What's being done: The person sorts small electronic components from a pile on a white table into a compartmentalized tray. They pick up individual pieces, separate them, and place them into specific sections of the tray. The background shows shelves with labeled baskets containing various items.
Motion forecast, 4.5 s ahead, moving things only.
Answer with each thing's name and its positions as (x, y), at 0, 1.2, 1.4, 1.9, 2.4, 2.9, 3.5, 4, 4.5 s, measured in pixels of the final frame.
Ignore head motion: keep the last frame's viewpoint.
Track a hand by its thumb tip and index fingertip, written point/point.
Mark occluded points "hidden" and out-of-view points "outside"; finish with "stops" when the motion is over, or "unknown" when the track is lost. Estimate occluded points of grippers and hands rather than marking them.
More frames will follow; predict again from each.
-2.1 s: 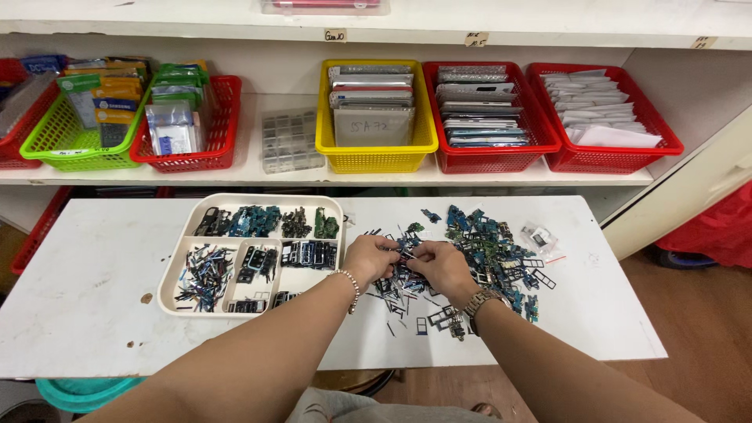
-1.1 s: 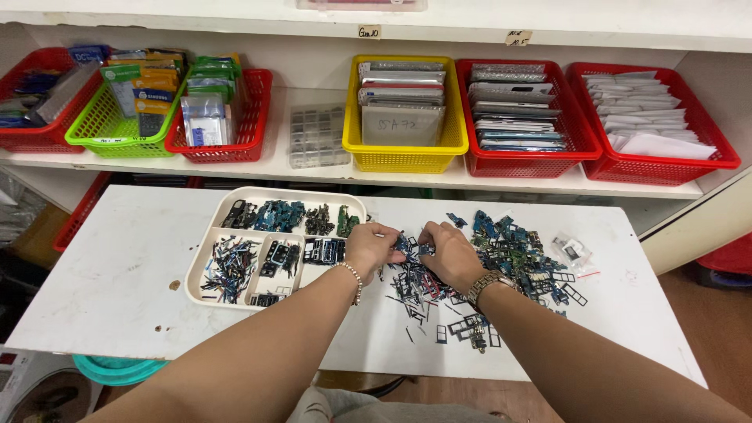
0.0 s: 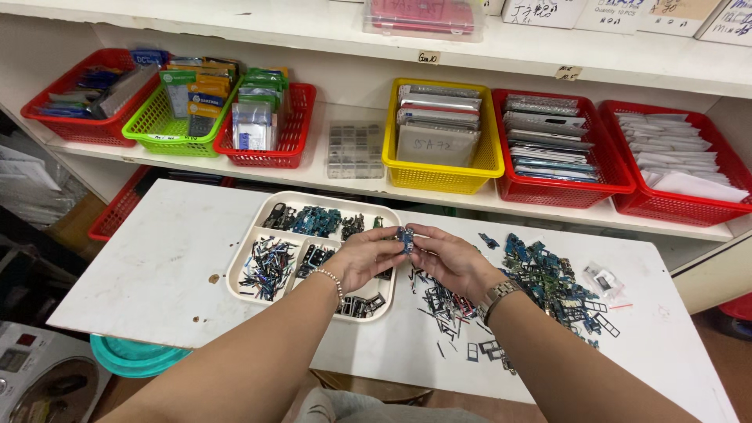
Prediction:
small blue circuit board: (405, 237) (314, 215) (315, 216) (323, 213) hidden hidden hidden hidden hidden
silver SIM card tray: hidden hidden hidden hidden hidden hidden hidden (458, 247) (412, 247)
left hand: (399, 245)/(401, 231) (299, 221)/(302, 212) (303, 226)/(306, 214) (319, 220)/(315, 211) (408, 237)/(413, 233) (450, 265)/(451, 260) (452, 271)/(455, 259) (451, 248)/(451, 250) (409, 251)/(408, 248)
right hand: (417, 237)/(406, 228) (321, 218)/(326, 214) (323, 222)/(331, 213) (329, 221)/(332, 220) (418, 240)/(419, 245) (493, 270)/(491, 262) (473, 266)/(480, 262) (460, 255)/(463, 251) (416, 257)/(422, 250)

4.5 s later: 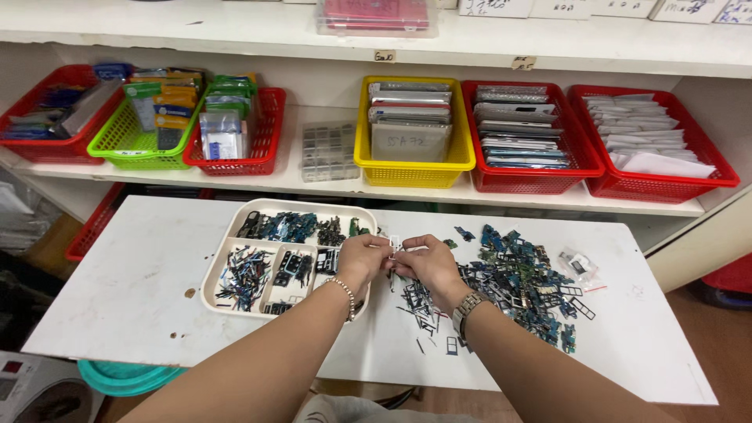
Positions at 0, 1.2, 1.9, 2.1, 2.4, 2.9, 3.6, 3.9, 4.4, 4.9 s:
left hand: (392, 249)/(391, 246) (372, 248)/(372, 246) (488, 289)/(481, 275) (493, 296)/(486, 269) (480, 282)/(472, 261) (497, 285)/(497, 265) (490, 295)/(499, 279) (522, 306)/(525, 269) (493, 286)/(497, 282) (520, 294)/(519, 285)
right hand: (399, 255)/(405, 247) (383, 266)/(388, 260) (505, 304)/(528, 273) (506, 291)/(515, 271) (534, 277)/(525, 263) (532, 303)/(528, 275) (543, 300)/(539, 280) (540, 309)/(536, 263) (561, 289)/(560, 281) (563, 296)/(559, 279)

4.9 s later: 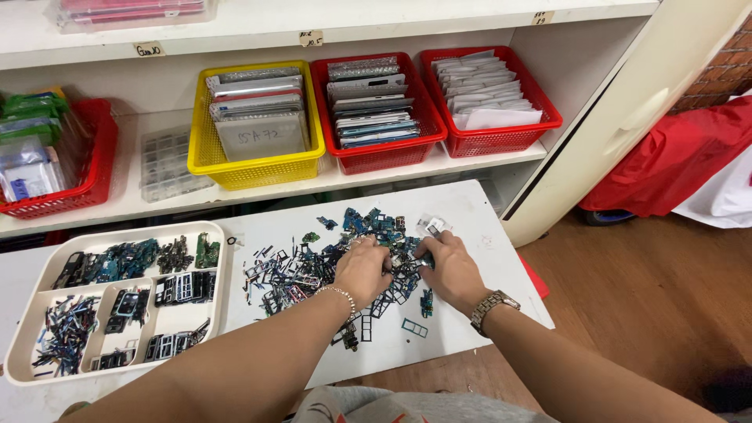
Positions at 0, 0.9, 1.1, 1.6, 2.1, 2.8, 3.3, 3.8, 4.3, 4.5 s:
small dark circuit board: hidden hidden hidden (418, 244) (411, 241) (294, 241) (183, 258) (178, 255) hidden hidden
left hand: (387, 279)/(385, 270) (368, 262)/(373, 255) (372, 262)/(375, 257) (403, 263)/(394, 260) (396, 259)/(395, 256) (294, 251)/(291, 247) (163, 279)/(168, 269) (166, 271)/(175, 263) (285, 255)/(289, 253) (324, 255)/(327, 251)
right hand: (424, 272)/(420, 256) (402, 273)/(404, 252) (399, 264)/(401, 249) (432, 256)/(434, 242) (424, 251)/(425, 243) (304, 246)/(306, 244) (202, 266)/(211, 250) (188, 255)/(202, 244) (300, 244)/(306, 243) (346, 246)/(350, 247)

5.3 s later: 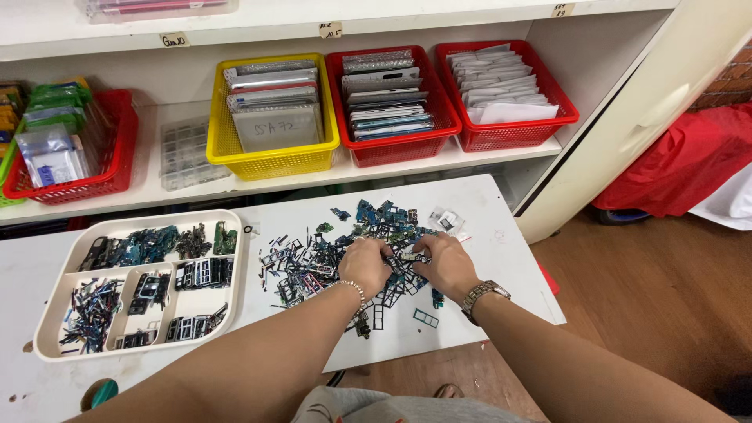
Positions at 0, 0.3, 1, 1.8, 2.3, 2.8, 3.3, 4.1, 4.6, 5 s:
pale gold SIM card tray: (410, 255) (414, 246) (382, 240) (381, 242) (388, 234) stops
left hand: (386, 271)/(389, 257) (381, 269)/(382, 263) (378, 242)/(380, 244) (380, 234)/(380, 239) (382, 236)/(383, 233) (381, 233)/(382, 230) (383, 227)/(385, 230) (381, 228)/(384, 234) (378, 221)/(381, 229) (378, 227)/(383, 233)
right hand: (416, 268)/(419, 252) (418, 254)/(425, 250) (424, 250)/(422, 244) (408, 244)/(411, 245) (411, 238)/(410, 232) (391, 229)/(391, 233) (391, 225)/(391, 232) (392, 229)/(398, 230) (389, 223)/(387, 232) (390, 227)/(388, 233)

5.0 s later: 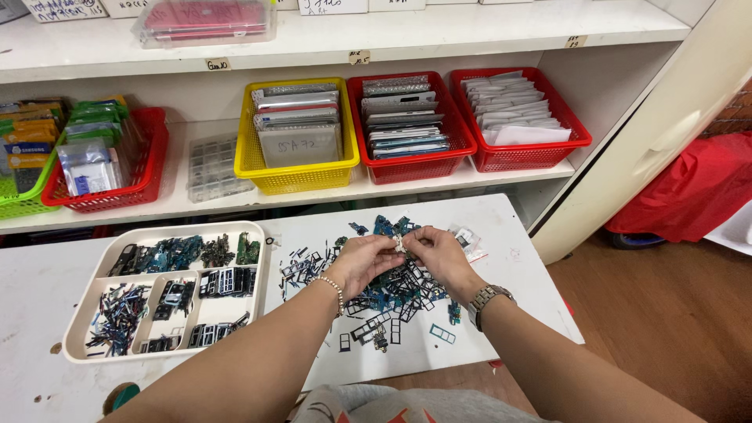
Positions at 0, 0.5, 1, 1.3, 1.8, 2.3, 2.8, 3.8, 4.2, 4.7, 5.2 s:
pale gold SIM card tray: (399, 244) (400, 248) (395, 251) (388, 255) (370, 251) (371, 251) (345, 248) (223, 278) (220, 280) hidden hidden
left hand: (393, 240)/(398, 245) (394, 245)/(398, 249) (391, 250)/(392, 249) (385, 254)/(386, 253) (365, 252)/(365, 246) (375, 261)/(371, 252) (342, 258)/(338, 251) (215, 293)/(218, 276) (207, 289)/(215, 273) (196, 285)/(206, 277) (313, 260)/(320, 256)
right hand: (406, 240)/(404, 246) (407, 244)/(408, 243) (398, 252)/(405, 246) (395, 250)/(395, 256) (385, 257)/(388, 254) (376, 249)/(377, 258) (351, 255)/(352, 248) (234, 276)/(238, 271) (229, 286)/(229, 271) (225, 275)/(217, 274) (345, 254)/(345, 251)

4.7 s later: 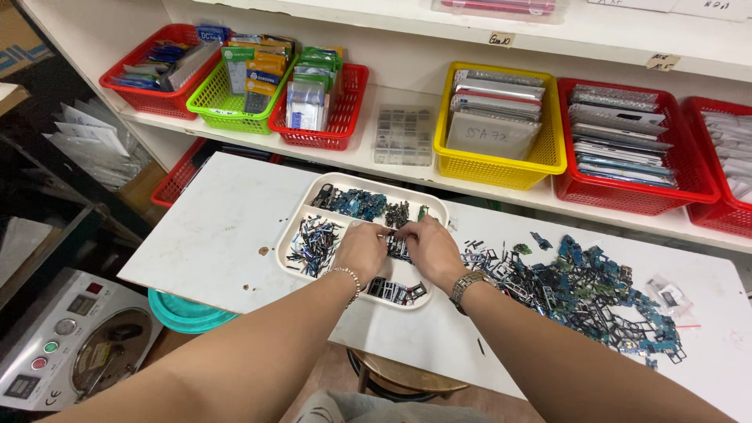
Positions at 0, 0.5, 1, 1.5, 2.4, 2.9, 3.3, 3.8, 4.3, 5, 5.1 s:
pink SIM card tray: hidden hidden hidden hidden (523, 289) (528, 282) (520, 283) (508, 284) (436, 248) hidden hidden
thin silver SIM card tray: hidden hidden hidden hidden hidden (554, 272) (541, 279) (524, 276) (448, 243) (454, 239) (457, 240)
left hand: (381, 239)/(386, 234) (499, 254)/(502, 252) (542, 299)/(532, 278) (532, 287)/(525, 282) (528, 281)/(527, 280) (527, 279)/(529, 271) (520, 275)/(521, 269) (510, 271)/(508, 269) (431, 236)/(434, 233) (426, 290)/(423, 281) (427, 290)/(423, 279)
right hand: (409, 239)/(400, 235) (524, 259)/(522, 255) (572, 343)/(571, 334) (575, 349)/(583, 339) (555, 312)/(562, 313) (563, 282)/(559, 276) (536, 286)/(533, 285) (518, 286)/(516, 282) (451, 248)/(449, 241) stops

